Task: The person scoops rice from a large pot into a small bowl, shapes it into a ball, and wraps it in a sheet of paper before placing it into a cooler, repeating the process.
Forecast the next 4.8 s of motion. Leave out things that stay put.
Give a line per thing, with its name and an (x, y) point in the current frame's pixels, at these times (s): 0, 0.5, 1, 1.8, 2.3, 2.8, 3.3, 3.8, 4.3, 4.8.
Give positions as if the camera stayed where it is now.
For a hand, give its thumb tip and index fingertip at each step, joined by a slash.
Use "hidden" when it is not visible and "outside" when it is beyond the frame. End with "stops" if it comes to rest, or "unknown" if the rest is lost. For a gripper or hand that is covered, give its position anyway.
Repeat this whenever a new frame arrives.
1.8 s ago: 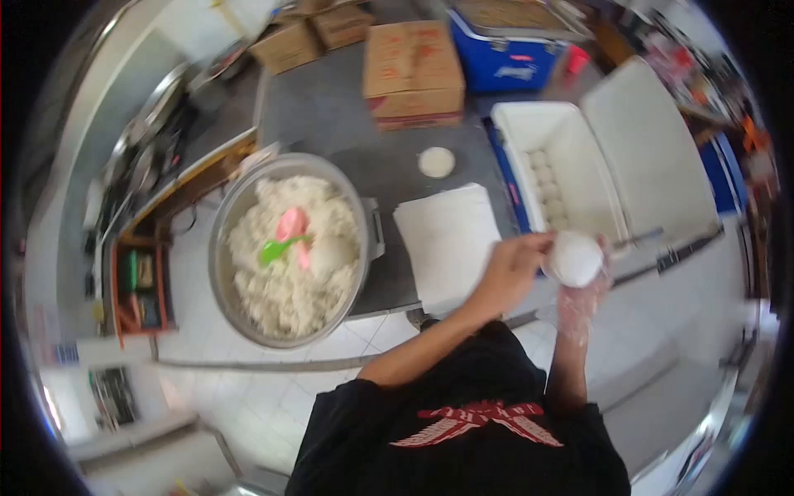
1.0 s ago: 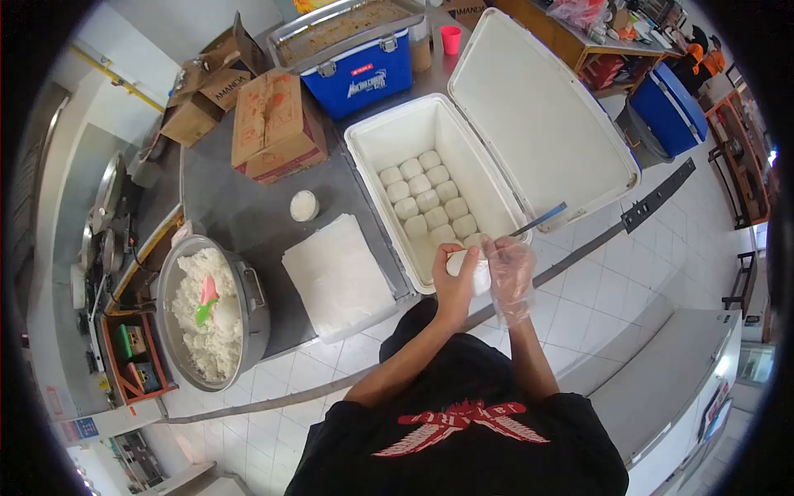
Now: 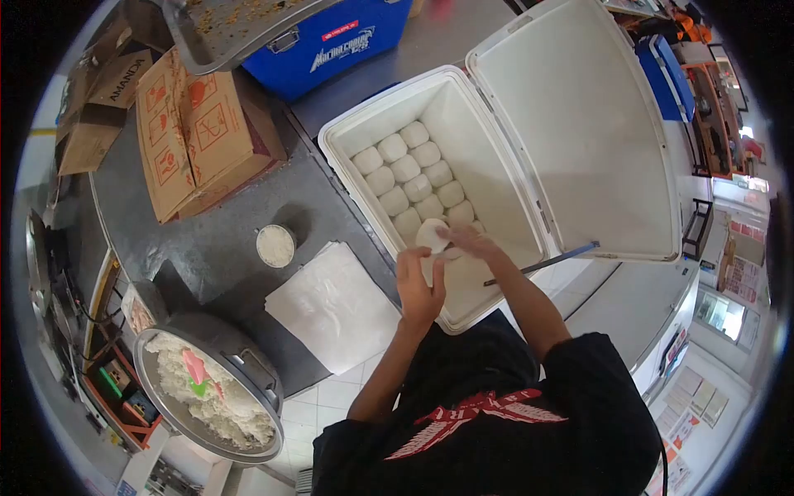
paper-wrapped rice ball: (433, 236) (419, 244) (434, 221) hidden hidden hidden hidden hidden hidden hidden
small white bowl: (275, 246) (275, 246) (275, 246) (266, 296) (327, 318) (259, 494) (221, 469) (226, 438) (241, 435) (239, 437)
green rice paddle: (200, 388) (200, 388) (200, 388) (200, 388) (200, 388) (200, 388) (196, 385) (210, 398) (234, 388) hidden
left hand: (440, 259)/(434, 252) (446, 273)/(444, 273) (424, 298)/(416, 296) (310, 337)/(319, 315) (352, 327)/(331, 313) outside/(245, 473) (220, 474)/(212, 462) (221, 443)/(220, 431) (235, 441)/(234, 429) (232, 439)/(230, 428)
right hand: (435, 234)/(436, 228) (422, 241)/(432, 250) (433, 215)/(433, 216) (267, 310)/(241, 292) (370, 366)/(371, 342) (215, 431)/(207, 423) (200, 387)/(196, 378) (199, 394)/(198, 391) (222, 385)/(220, 382) (236, 406)/(241, 401)

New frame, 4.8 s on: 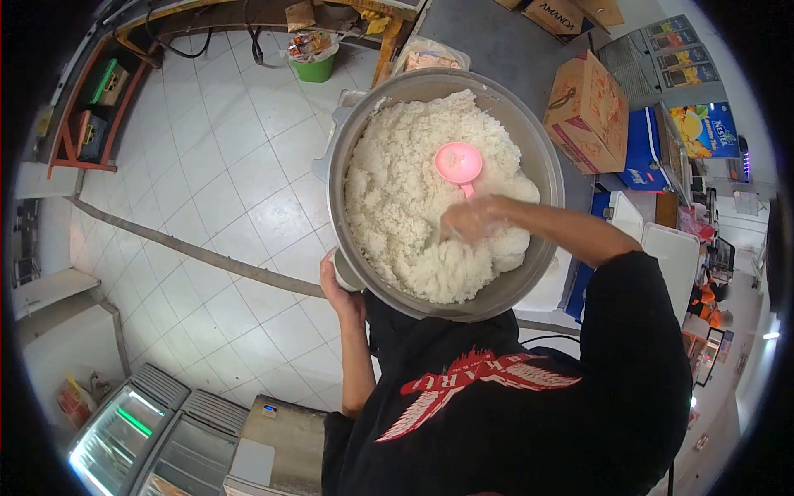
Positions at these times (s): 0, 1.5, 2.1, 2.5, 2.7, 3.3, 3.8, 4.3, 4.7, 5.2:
small white bowl: (346, 270) (437, 178) (411, 168) (392, 178) (363, 201) (576, 222) (567, 204) stops
green rice paddle: hidden (459, 168) (420, 167) (403, 172) (420, 150) (438, 198) stops
white wrapping paper sheet: (548, 285) (548, 285) (548, 285) (548, 285) (548, 285) (548, 285) (548, 285) (548, 285) (559, 265) (553, 265)
left hand: (324, 263)/(338, 249) (435, 182)/(441, 151) (403, 170)/(417, 146) (378, 182)/(394, 155) (349, 207)/(366, 176) (611, 331)/(600, 297) (524, 305)/(528, 297) (548, 297)/(551, 292) (548, 303)/(554, 297) (548, 302)/(545, 300)
right hand: (467, 237)/(454, 239) (524, 222)/(512, 195) (508, 206)/(490, 195) (485, 209)/(466, 193) (474, 195)/(464, 172) (593, 238)/(616, 219) (582, 238)/(592, 224) (558, 304)/(557, 298) (566, 303)/(565, 302) (561, 302)/(557, 298)

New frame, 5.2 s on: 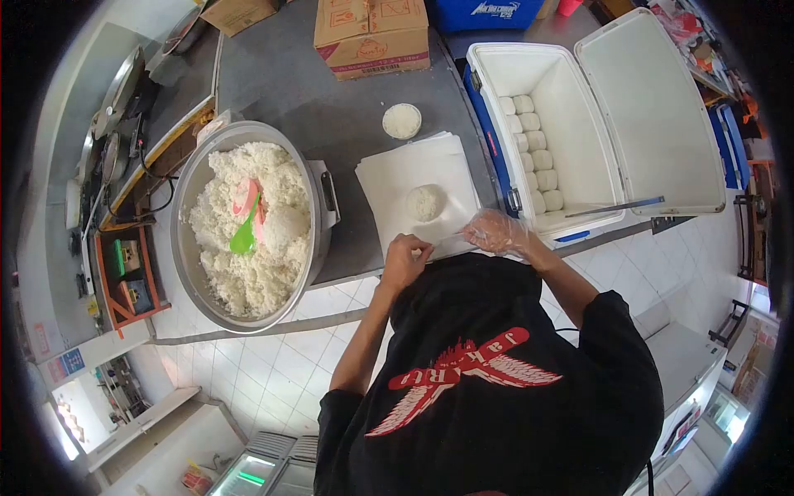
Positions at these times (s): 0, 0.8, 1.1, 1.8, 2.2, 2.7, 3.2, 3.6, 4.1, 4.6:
white wrapping paper sheet: (421, 201) (421, 204) (429, 197) (427, 223) (433, 220) (422, 227) (422, 230) (434, 230) (422, 224) (418, 210)
left hand: (430, 249)/(428, 248) (429, 252)/(426, 250) (427, 239)/(424, 236) (388, 225)/(389, 223) (391, 232)/(390, 228) (407, 276)/(413, 270) (411, 268)/(412, 263) (394, 233)/(395, 234) (388, 220)/(383, 224) (411, 194)/(404, 182)
right hand: (467, 236)/(467, 232) (464, 232)/(465, 225) (453, 248)/(452, 231) (453, 188)/(464, 192) (451, 198)/(455, 194) (407, 233)/(402, 213) (422, 247)/(410, 224) (466, 212)/(478, 219) (420, 231)/(415, 212) (423, 207)/(423, 183)

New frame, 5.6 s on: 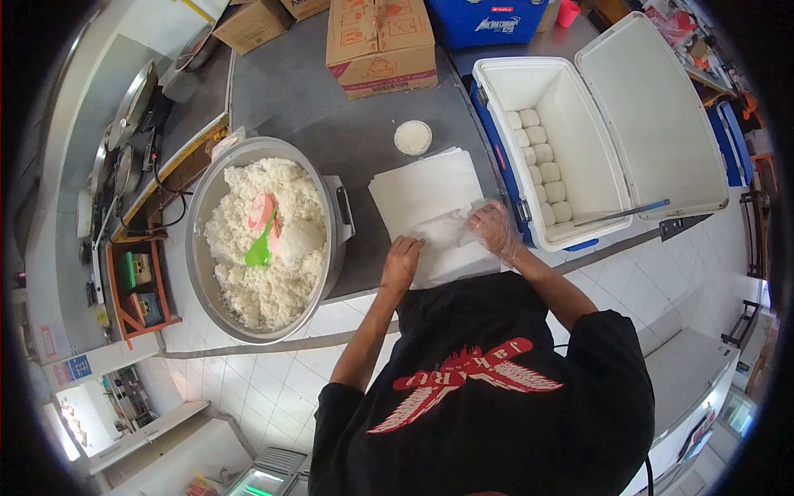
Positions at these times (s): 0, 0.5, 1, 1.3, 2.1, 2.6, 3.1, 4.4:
white wrapping paper sheet: (445, 242) (437, 231) (443, 237) (446, 243) (451, 241) (444, 246) (445, 245) (445, 223)
left hand: (416, 251)/(421, 242) (422, 210)/(420, 201) (428, 244)/(433, 237) (421, 254)/(426, 245) (415, 249)/(419, 243) (413, 250)/(418, 244) (424, 253)/(426, 245) (417, 222)/(421, 217)
right hand: (471, 223)/(470, 220) (443, 234)/(439, 222) (450, 219)/(443, 206) (466, 228)/(464, 225) (477, 207)/(476, 200) (470, 235)/(466, 230) (467, 249)/(464, 240) (467, 203)/(466, 205)

